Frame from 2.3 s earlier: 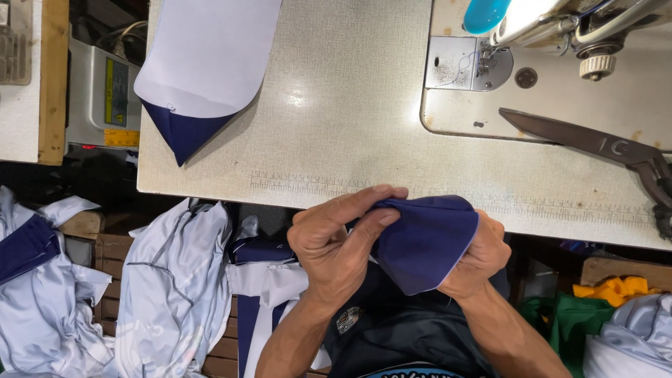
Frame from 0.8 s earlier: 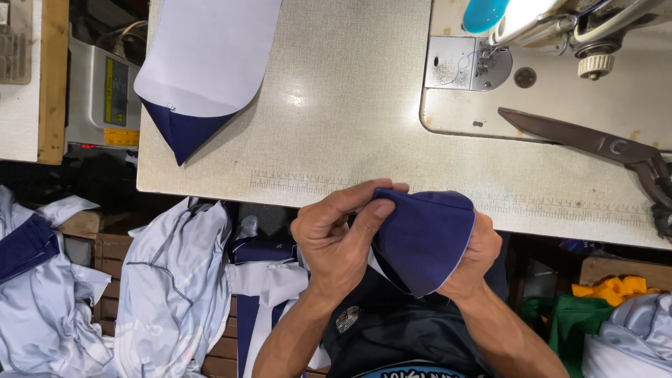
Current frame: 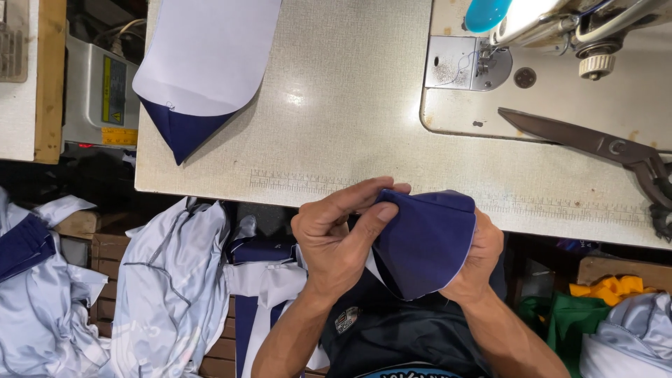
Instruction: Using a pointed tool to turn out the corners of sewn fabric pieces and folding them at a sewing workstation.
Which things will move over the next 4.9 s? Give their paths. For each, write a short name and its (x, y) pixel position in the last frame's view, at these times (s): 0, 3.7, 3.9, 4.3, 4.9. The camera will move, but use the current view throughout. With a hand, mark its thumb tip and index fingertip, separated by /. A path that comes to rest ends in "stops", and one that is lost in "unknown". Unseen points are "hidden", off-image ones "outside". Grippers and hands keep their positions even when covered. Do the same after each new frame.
black pointed tool: hidden hidden hidden (441, 206) (460, 133)
navy and white fabric piece with lettering: (423, 242) hidden hidden (423, 250) (420, 205)
right hand: (411, 237)/(428, 204) (514, 265)/(503, 245) unknown

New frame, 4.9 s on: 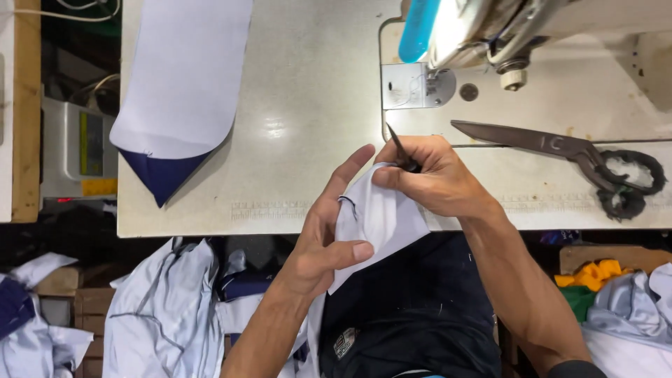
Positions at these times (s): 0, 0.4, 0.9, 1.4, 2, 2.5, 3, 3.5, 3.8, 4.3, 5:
black pointed tool: (402, 153) (412, 158) (419, 241) (492, 189) (437, 199) hidden hidden hidden hidden hidden hidden
navy and white fabric piece with lettering: (376, 223) (368, 224) (339, 214) (393, 196) (362, 263) (331, 278) (384, 254) (389, 250) (389, 252) (385, 248) (385, 247)
left hand: (371, 250)/(370, 149) (365, 253)/(338, 151) (323, 189)/(313, 212) (313, 256)/(319, 256) (326, 238)/(329, 218) (293, 275)/(293, 249) (367, 244)/(365, 229) (344, 236)/(351, 217) (356, 235)/(352, 218) (346, 230)/(344, 214) (353, 231)/(346, 210)
right hand: (373, 175)/(378, 177) (376, 179)/(390, 180) (361, 236)/(367, 208) (436, 154)/(453, 154) (377, 211)/(386, 193) (390, 267)/(379, 256) (393, 243)/(390, 237) (403, 233)/(428, 261) (402, 234)/(422, 261) (400, 235)/(400, 244) (395, 231)/(407, 256)

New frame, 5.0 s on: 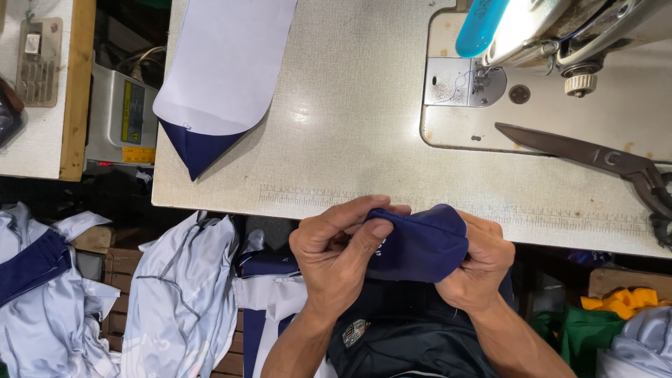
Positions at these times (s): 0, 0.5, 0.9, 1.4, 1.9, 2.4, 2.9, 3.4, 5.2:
black pointed tool: hidden hidden hidden hidden hidden hidden (457, 228) (454, 213) (459, 188)
navy and white fabric piece with lettering: (417, 246) (414, 247) (423, 249) (417, 249) (419, 251) (413, 248) (392, 244) (396, 235) (227, 86)
left hand: (389, 225)/(385, 202) (389, 221)/(387, 201) (398, 227)/(389, 204) (386, 221)/(386, 205) (393, 228)/(390, 208) (385, 218)/(382, 203) (376, 216)/(373, 214) (382, 208)/(379, 205) outside
right hand: (427, 232)/(435, 259) (425, 233)/(437, 260) (427, 235)/(433, 257) (427, 239)/(438, 263) (425, 240)/(429, 257) (421, 239)/(426, 255) (401, 230)/(409, 219) (415, 216)/(411, 211) (429, 190)/(429, 174)

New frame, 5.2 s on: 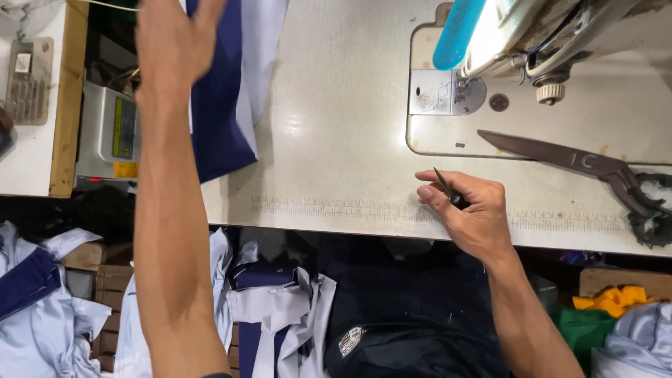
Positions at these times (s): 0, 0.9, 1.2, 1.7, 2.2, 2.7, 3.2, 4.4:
black pointed tool: (449, 190) (452, 198) (451, 198) (452, 198) (440, 223) (439, 193) (428, 191) (448, 192)
navy fabric piece with white edge: (265, 306) (265, 306) (248, 305) (242, 330) (230, 359) (348, 246) (367, 244) (342, 208)
left hand: outside (330, 297)/(310, 276) (296, 299)/(283, 291) (228, 321)/(215, 350) (325, 279)/(281, 293) (380, 225)/(395, 194) (360, 249)/(371, 212) (340, 230)/(322, 167)
right hand: (421, 193)/(421, 177) (421, 194)/(421, 185) (423, 194)/(422, 185) (423, 195)/(422, 185) (395, 243)/(390, 215) (391, 215)/(400, 206) (400, 212)/(405, 205) (410, 199)/(415, 204)

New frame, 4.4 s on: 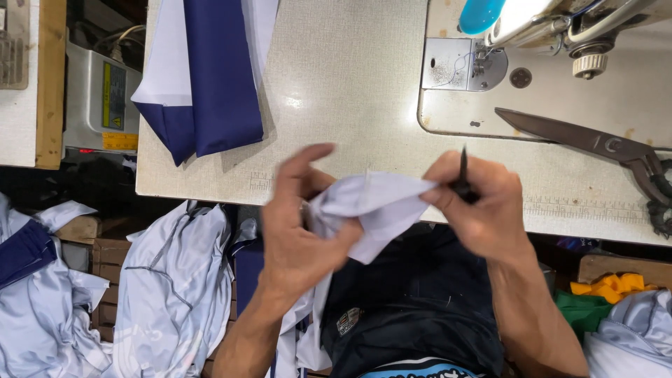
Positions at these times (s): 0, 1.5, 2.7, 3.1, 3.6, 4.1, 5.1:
black pointed tool: (463, 178) (480, 165) hidden hidden hidden hidden hidden
navy fabric piece with white edge: (370, 210) (426, 246) (413, 246) (414, 249) (416, 248) (424, 246) (429, 249)
left hand: (346, 217)/(328, 150) (403, 203)/(404, 176) (392, 216)/(398, 201) (378, 212)/(390, 192) (392, 210)/(393, 191) (393, 212)/(395, 191) (403, 221)/(400, 199)
right hand: (421, 186)/(426, 191) (428, 184)/(445, 179) (418, 227)/(420, 234) (426, 220)/(448, 250) (428, 220)/(449, 249) (428, 226)/(443, 246) (432, 224)/(447, 244)

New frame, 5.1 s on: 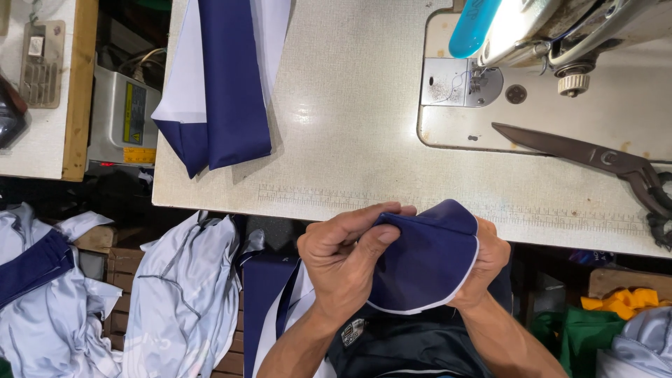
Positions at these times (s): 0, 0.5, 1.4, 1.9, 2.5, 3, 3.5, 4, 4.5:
black pointed tool: hidden hidden hidden hidden hidden (473, 201) (450, 204) (512, 175) (492, 238)
navy fabric piece with white edge: (422, 256) (410, 254) (418, 258) (408, 256) (414, 256) (364, 244) (378, 250) (422, 234) (343, 300)
left hand: (396, 229)/(394, 209) (384, 222)/(380, 204) (394, 229)/(386, 222) (385, 219)/(381, 205) (388, 226)/(381, 208) (336, 210)/(331, 202) (341, 206)/(367, 200) (381, 316)/(364, 255) (131, 375)/(167, 351)
right hand: (429, 234)/(444, 253) (421, 234)/(440, 258) (417, 255)/(427, 234) (426, 238)/(438, 262) (424, 243)/(435, 258) (481, 199)/(472, 190) (403, 211)/(406, 214) (468, 188)/(470, 181) (464, 259)/(470, 233)

